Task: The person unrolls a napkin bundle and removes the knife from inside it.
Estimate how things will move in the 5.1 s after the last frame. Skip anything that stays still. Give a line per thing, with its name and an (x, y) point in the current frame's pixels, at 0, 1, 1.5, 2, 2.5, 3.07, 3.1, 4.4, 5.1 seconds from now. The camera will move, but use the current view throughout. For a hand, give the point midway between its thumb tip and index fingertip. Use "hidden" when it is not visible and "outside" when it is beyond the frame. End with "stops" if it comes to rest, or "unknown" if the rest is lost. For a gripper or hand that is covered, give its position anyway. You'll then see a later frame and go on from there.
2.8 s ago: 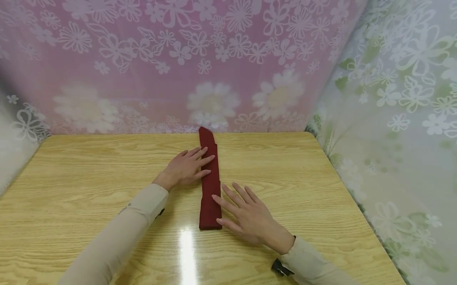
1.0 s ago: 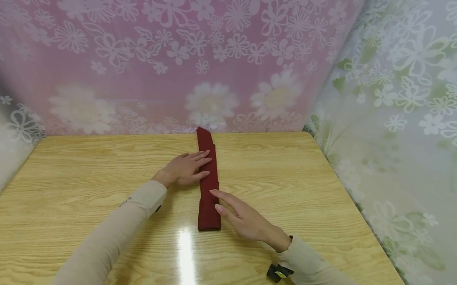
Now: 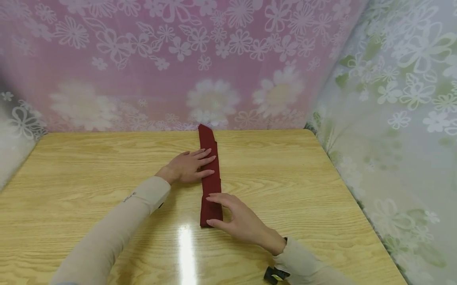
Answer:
right hand: (212, 210) (207, 218) (207, 217) (210, 216) (211, 215) (214, 213) (214, 213) (230, 204) (242, 204)

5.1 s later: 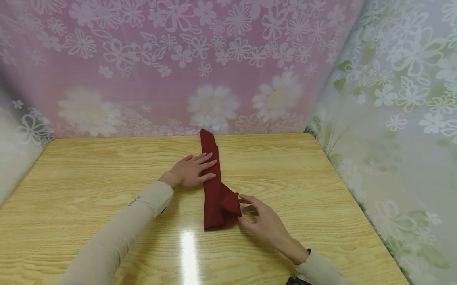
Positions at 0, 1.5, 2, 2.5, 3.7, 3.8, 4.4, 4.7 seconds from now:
right hand: (242, 206) (259, 208) (256, 206) (254, 209) unknown

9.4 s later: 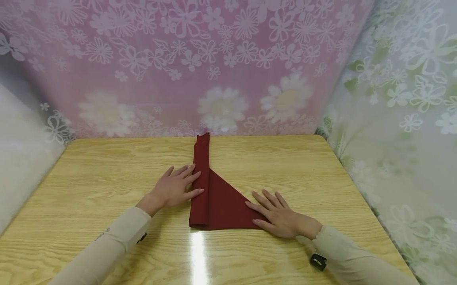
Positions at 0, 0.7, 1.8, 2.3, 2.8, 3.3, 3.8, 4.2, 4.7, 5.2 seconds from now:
dark red cloth napkin: (214, 195) (213, 195) (216, 196) (213, 194) (211, 194) (209, 194) (206, 192) stops
left hand: (206, 181) (207, 180) (219, 178) (212, 178) (206, 176) (201, 175) (192, 176) (189, 177) (189, 177) (206, 176)

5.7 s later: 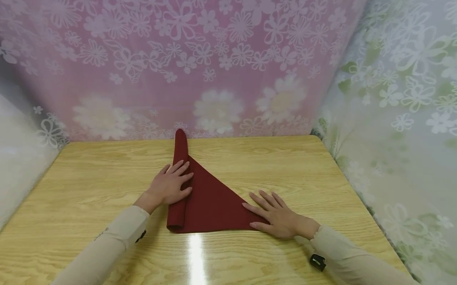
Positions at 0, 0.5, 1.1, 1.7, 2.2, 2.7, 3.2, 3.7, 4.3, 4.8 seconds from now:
dark red cloth napkin: (201, 195) (199, 195) (194, 195) (192, 195) (192, 195) (193, 196) (191, 196) (189, 196) (186, 195) (185, 195)
left hand: (197, 181) (191, 180) (178, 178) (179, 182) (180, 181) (188, 180) (179, 182) (173, 182) (163, 179) (162, 182)

